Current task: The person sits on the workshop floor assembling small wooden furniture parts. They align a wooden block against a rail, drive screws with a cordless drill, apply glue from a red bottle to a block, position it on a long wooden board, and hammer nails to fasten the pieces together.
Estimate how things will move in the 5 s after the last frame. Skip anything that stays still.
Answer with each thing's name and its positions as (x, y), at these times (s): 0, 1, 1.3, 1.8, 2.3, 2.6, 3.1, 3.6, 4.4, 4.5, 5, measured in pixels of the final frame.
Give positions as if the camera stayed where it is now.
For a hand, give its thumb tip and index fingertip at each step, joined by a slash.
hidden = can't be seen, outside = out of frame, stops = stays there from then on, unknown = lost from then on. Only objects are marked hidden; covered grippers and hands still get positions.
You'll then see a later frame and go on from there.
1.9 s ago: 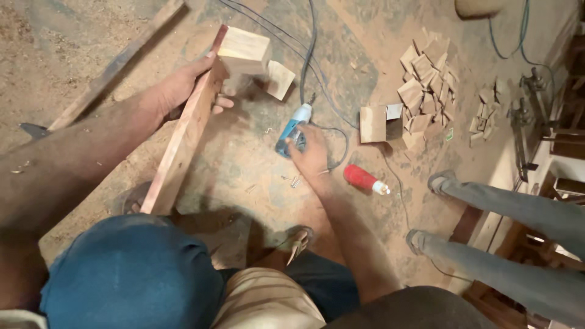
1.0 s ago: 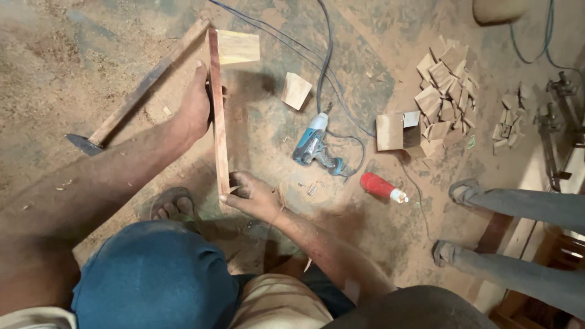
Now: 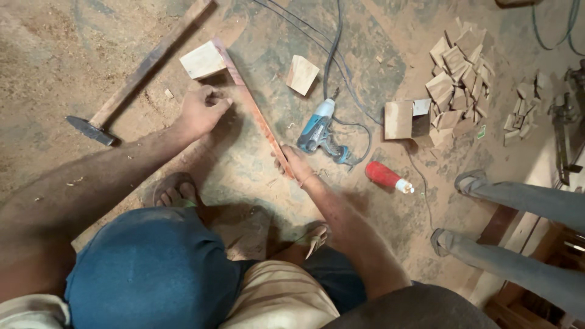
long wooden board with attached foot: (254, 108) (217, 82) (200, 81) (202, 81) (202, 81) (202, 81) (194, 72) (185, 57) (183, 104) stops
tapered wooden block: (302, 75) (302, 75) (302, 75) (301, 71) (260, 112) (269, 141) (262, 150) (259, 145) (282, 126) (281, 127) (267, 136)
left hand: (233, 98)/(225, 93) (217, 108)/(208, 73) (207, 102)/(190, 60) (243, 109)/(244, 78) (266, 119)/(269, 98) (268, 146)/(258, 120) (216, 77)/(220, 57) (211, 63)/(212, 52) (212, 116)/(220, 95) (216, 121)/(221, 91) (264, 159)/(264, 133)
right hand: (281, 141)/(269, 151) (315, 120)/(334, 100) (310, 121)/(323, 109) (294, 70)/(305, 67) (264, 130)/(279, 113) (271, 156)/(270, 141) (266, 162)/(263, 151) (260, 158)/(258, 146) (281, 148)/(290, 125) (282, 150)/(291, 126) (286, 170)/(294, 144)

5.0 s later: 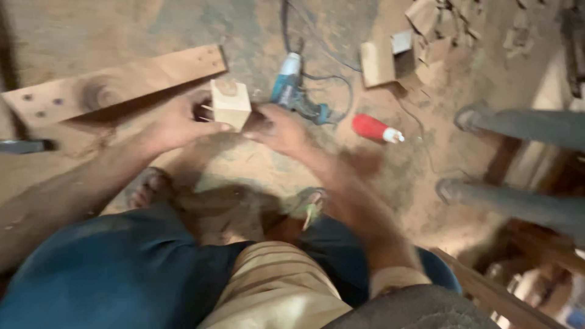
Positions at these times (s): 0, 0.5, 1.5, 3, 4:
tapered wooden block: (230, 104) (235, 144) (211, 94) (219, 112) (213, 104)
red glue bottle: (376, 129) (372, 126) (274, 42) (276, 65) (291, 88)
left hand: (225, 129)/(221, 101) (233, 161)/(233, 137) (208, 119)/(203, 78) (226, 131)/(215, 85) (223, 128)/(206, 78)
right hand: (258, 137)/(260, 107) (359, 136)/(371, 124) (306, 64)/(319, 3) (291, 77)/(321, 35) (302, 99)/(323, 61)

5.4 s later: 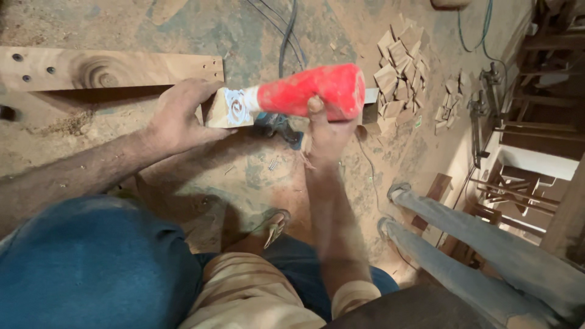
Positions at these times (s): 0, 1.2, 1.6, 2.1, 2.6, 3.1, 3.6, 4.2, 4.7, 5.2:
long wooden board with attached foot: (112, 69) (112, 69) (112, 69) (112, 69) (112, 69) (112, 69) (101, 57) (115, 42) (106, 45) (102, 46)
tapered wooden block: (229, 109) (217, 102) (198, 111) (203, 109) (204, 97) (223, 106) (266, 93) (249, 103) (238, 92) (240, 93)
red glue bottle: (306, 93) (341, 107) (342, 146) (343, 155) stops
left hand: (227, 131)/(224, 85) (214, 125)/(207, 83) (198, 129)/(191, 98) (204, 130)/(193, 92) (204, 117)/(195, 83) (223, 127)/(218, 87) (206, 97)/(202, 47) (243, 72)/(234, 44) (235, 81)/(239, 62) (229, 87)/(232, 67)
right hand: (311, 98)/(331, 81) (362, 90)/(342, 81) (333, 153)/(337, 144) (336, 156)/(341, 152) (332, 141)/(335, 135) (217, 130)/(225, 100) (255, 112)/(273, 93) (248, 115)/(260, 92) (235, 109)/(254, 87) (235, 106)/(252, 84)

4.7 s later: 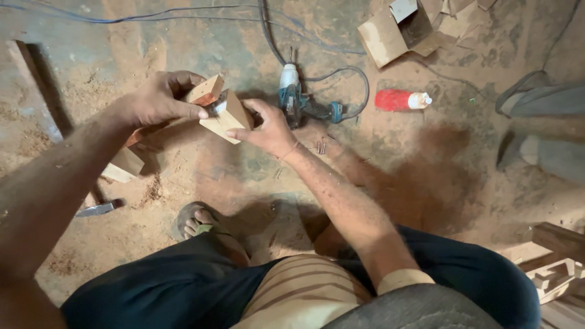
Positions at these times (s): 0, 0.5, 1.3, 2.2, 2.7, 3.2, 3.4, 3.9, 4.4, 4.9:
long wooden board with attached foot: (155, 123) (157, 125) (162, 128) (165, 134) (168, 139) (166, 142) (167, 140) (161, 135) (170, 137) (172, 138)
tapered wooden block: (227, 116) (227, 117) (232, 113) (232, 113) (226, 113) (238, 107) (240, 108) (249, 112) (251, 118) (244, 125)
left hand: (206, 115)/(212, 90) (208, 121)/(212, 96) (221, 122)/(218, 97) (228, 110)/(212, 95) (222, 110)/(206, 97) (227, 106)/(217, 97) (229, 102)/(213, 89) (225, 96)/(212, 83) (234, 108)/(232, 100) (230, 129)/(230, 105)
right hand: (231, 133)/(241, 101) (226, 133)/(237, 99) (232, 129)/(239, 103) (228, 134)/(239, 99) (221, 131)/(233, 94) (238, 122)/(238, 92) (243, 122)/(242, 95) (262, 114)/(256, 100) (261, 121)/(250, 101) (254, 129)/(242, 104)

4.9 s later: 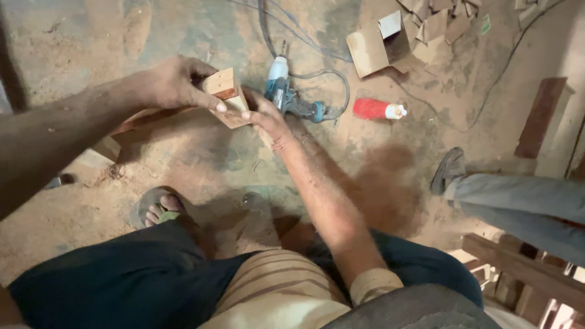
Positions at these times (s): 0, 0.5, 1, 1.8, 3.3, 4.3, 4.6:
long wooden board with attached foot: (151, 111) (155, 114) (160, 108) (104, 75) (133, 69) (129, 69) (127, 69)
tapered wooden block: (233, 109) (234, 111) (239, 103) hidden (217, 95) stops
left hand: (219, 110)/(219, 87) (224, 113)/(219, 83) (228, 101)/(219, 83) (209, 114)/(209, 73) (204, 107)/(203, 69) (201, 111)/(207, 67) (208, 109)/(212, 71)
right hand: (245, 114)/(232, 88) (242, 114)/(235, 85) (245, 103)/(236, 78) (229, 104)/(228, 98) (215, 98)/(229, 55) (221, 95)/(236, 74) (221, 93)/(230, 75)

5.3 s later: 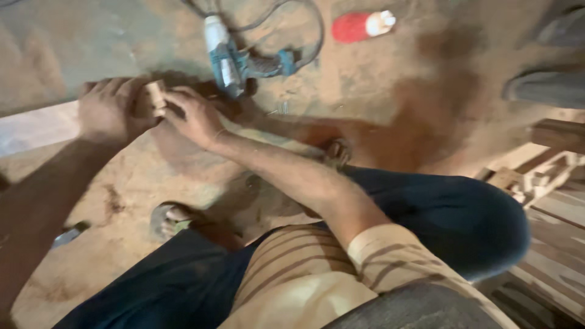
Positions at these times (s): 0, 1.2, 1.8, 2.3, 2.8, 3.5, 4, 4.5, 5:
long wooden board with attached foot: (57, 123) (35, 134) (30, 131) (30, 128) (30, 132) (30, 132) (37, 120) (36, 120) (33, 127)
tapered wooden block: (160, 97) (161, 113) (161, 113) (161, 113) (161, 113) (161, 113) (160, 92) stops
metal screw: hidden (287, 97) (147, 83) (137, 95) (138, 100) (142, 92) stops
left hand: (160, 115)/(146, 76) (151, 129)/(124, 80) (139, 99)/(128, 89) (141, 108)/(125, 86) (135, 105)/(120, 93) (148, 111)/(138, 79) (152, 104)/(140, 70) (148, 98)/(139, 71) (157, 115)/(141, 79)
right hand: (147, 102)/(147, 79) (283, 101)/(283, 90) (128, 91)/(125, 77) (130, 98)/(122, 91) (124, 103)/(112, 92) (160, 118)/(153, 81) (152, 105)/(153, 76) (164, 111)/(161, 86) (241, 78)/(225, 27)

